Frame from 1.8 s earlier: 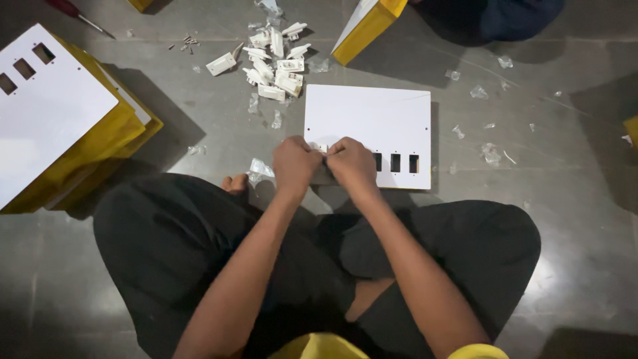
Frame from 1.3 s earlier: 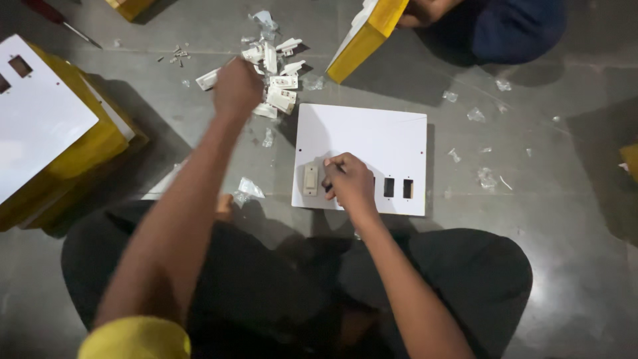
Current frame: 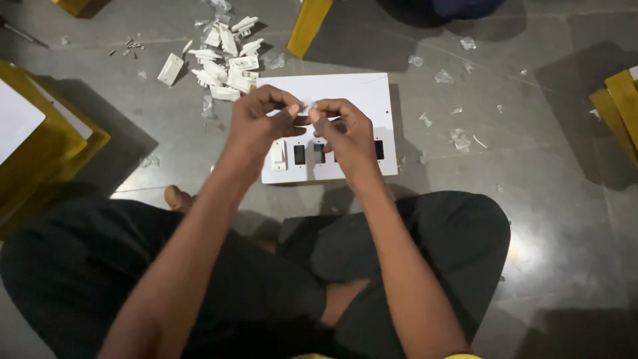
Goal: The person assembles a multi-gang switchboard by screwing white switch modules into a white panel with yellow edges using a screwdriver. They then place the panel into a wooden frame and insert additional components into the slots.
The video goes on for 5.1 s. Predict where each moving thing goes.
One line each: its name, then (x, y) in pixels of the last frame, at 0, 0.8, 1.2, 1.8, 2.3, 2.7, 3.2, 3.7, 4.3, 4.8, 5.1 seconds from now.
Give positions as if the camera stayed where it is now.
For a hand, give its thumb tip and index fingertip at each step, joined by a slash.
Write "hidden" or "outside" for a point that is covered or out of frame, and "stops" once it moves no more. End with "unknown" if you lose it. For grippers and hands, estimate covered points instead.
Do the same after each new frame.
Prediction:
small clear plastic screw packet: (306, 108) (272, 95) (273, 99) (281, 96) (289, 93) (302, 109) (307, 98) (296, 101) (304, 101) stops
left hand: (298, 106)/(295, 104) (305, 112)/(305, 112) (310, 116)/(298, 105) (313, 109)/(301, 107) (322, 108)/(314, 122) (342, 128)/(335, 145) (326, 111)/(337, 124) (320, 113)/(324, 120) (324, 116)/(324, 123) (313, 127)/(317, 119) (322, 122)/(316, 123)
right hand: (318, 113)/(317, 110) (312, 122)/(320, 106) (322, 116)/(325, 117) (320, 117)/(317, 116) (328, 111)/(323, 110) (376, 108)/(376, 102) (343, 116)/(345, 109) (330, 122)/(333, 119) (333, 114)/(336, 111) (340, 116)/(334, 111) (334, 124)/(330, 114)

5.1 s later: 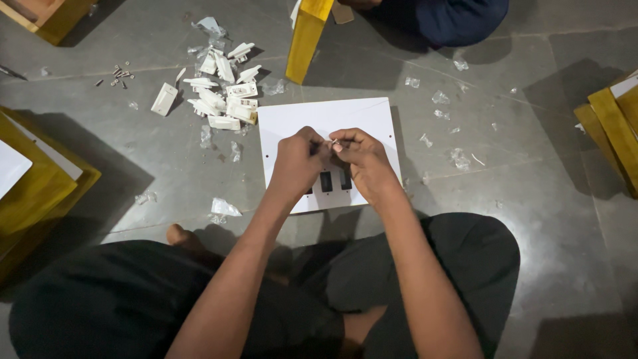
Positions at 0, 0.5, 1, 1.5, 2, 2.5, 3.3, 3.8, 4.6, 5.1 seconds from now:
small clear plastic screw packet: (330, 144) (301, 123) (301, 123) hidden hidden hidden (321, 142) (323, 144) (318, 145) (302, 153)
left hand: (328, 146)/(321, 147) (300, 147)/(286, 123) (309, 152)/(313, 149) (300, 148)/(296, 148) (300, 146)/(298, 147) (299, 145)/(297, 146) (318, 147)/(317, 144) (317, 155)/(319, 146) (307, 148)/(306, 143) (299, 153)/(294, 144)
right hand: (340, 147)/(335, 137) (329, 147)/(329, 145) (320, 147)/(321, 157) (359, 127)/(379, 104) (348, 133)/(364, 108) (374, 122)/(390, 102) (327, 147)/(331, 144) (330, 149)/(330, 137) (328, 159)/(324, 147) (319, 162)/(314, 150)

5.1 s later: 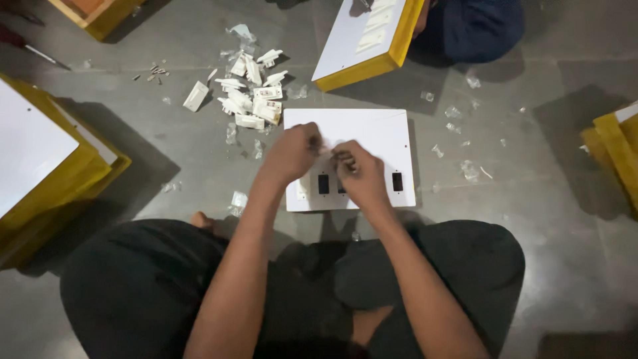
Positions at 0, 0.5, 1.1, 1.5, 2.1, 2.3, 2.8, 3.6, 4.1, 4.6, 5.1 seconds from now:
white switch module: (302, 185) (312, 175) (309, 175) (312, 174) hidden hidden hidden hidden hidden (317, 183) (318, 181)
small clear plastic screw packet: (326, 151) (325, 134) (325, 134) (325, 134) (350, 152) (353, 155) (353, 154) (351, 154) (348, 155) (329, 149) (329, 149)
left hand: (321, 152)/(317, 143) (309, 191)/(307, 156) (309, 188)/(303, 158) (302, 176)/(301, 148) (340, 158)/(340, 147) (351, 166)/(345, 147) (345, 157)/(345, 153) (343, 159)/(335, 156) (337, 160)/(333, 156) (310, 169)/(315, 160) (306, 178)/(312, 167)
right hand: (339, 162)/(336, 150) (324, 169)/(319, 162) (324, 177)/(316, 169) (333, 188)/(324, 172) (359, 159)/(361, 152) (362, 150)/(359, 143) (358, 158)/(351, 152) (363, 170)/(351, 151) (359, 172)/(350, 151) (346, 178)/(343, 171) (336, 195)/(329, 183)

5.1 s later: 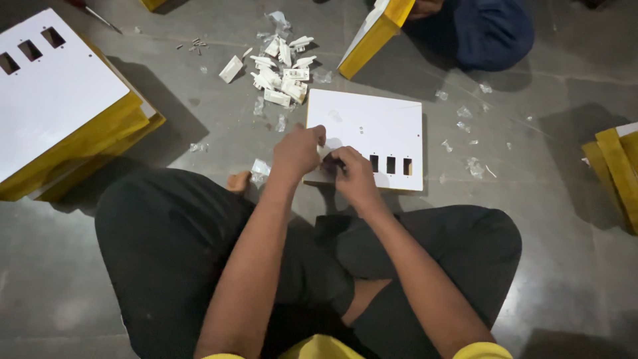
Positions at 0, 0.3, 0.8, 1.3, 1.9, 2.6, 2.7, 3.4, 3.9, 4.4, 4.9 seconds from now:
small clear plastic screw packet: (335, 116) (335, 116) (335, 116) (335, 116) (335, 116) (335, 116) (335, 116) (340, 101) hidden hidden hidden
left hand: (312, 152)/(319, 143) (314, 148)/(319, 140) (312, 146)/(319, 134) (315, 144)/(320, 133) (312, 143)/(320, 131) (306, 137)/(313, 134) (306, 138)/(312, 135) (331, 116)/(333, 103) (298, 126)/(281, 113) (306, 134)/(294, 129) (305, 137)/(296, 138)
right hand: (339, 168)/(333, 155) (341, 174)/(330, 155) (340, 170)/(331, 152) (338, 170)/(329, 150) (337, 174)/(326, 162) (336, 193)/(333, 183) (335, 192)/(332, 182) (358, 144)/(357, 131) (364, 134)/(368, 124) (362, 141)/(365, 122) (367, 139)/(372, 124)

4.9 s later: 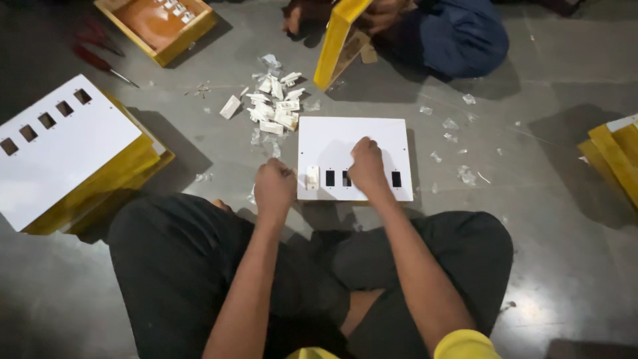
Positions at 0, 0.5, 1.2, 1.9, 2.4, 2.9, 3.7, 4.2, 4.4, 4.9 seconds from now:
wooden switchboard box with white panel and yellow edges: (354, 159) (354, 159) (348, 150) (296, 193) (308, 173) (326, 170) (317, 170) (351, 188) (352, 186) (357, 184)
white switch module: (313, 177) (313, 177) (332, 168) (335, 179) (319, 156) (305, 135) (283, 144) (310, 165) stops
left hand: (295, 170)/(287, 171) (296, 175)/(284, 182) (303, 153)/(309, 157) (353, 219)/(332, 192) (353, 166)/(343, 131) (321, 125)/(299, 112) (285, 144)/(286, 135) (313, 152)/(317, 151) (308, 146)/(315, 147) (312, 146)/(316, 154)
right hand: (358, 167)/(362, 152) (433, 167)/(439, 165) (412, 170)/(409, 165) (370, 167)/(363, 162) (412, 165)/(417, 158) (408, 145)/(416, 137) (427, 161)/(434, 151) (354, 149)/(350, 142) (340, 151)/(336, 145) (344, 157)/(338, 151)

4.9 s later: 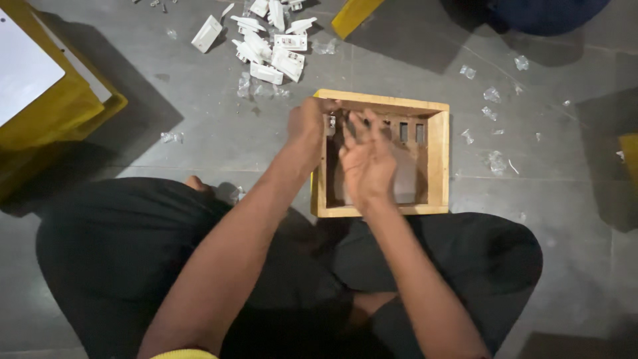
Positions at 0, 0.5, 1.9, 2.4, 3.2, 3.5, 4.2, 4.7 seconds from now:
right hand: (376, 126)/(366, 111) (343, 151)/(338, 136) (342, 153)/(343, 137) (343, 155)/(343, 136) (338, 153)/(342, 135) (344, 153)/(341, 134) (345, 155)/(341, 136) (345, 158)/(343, 140)

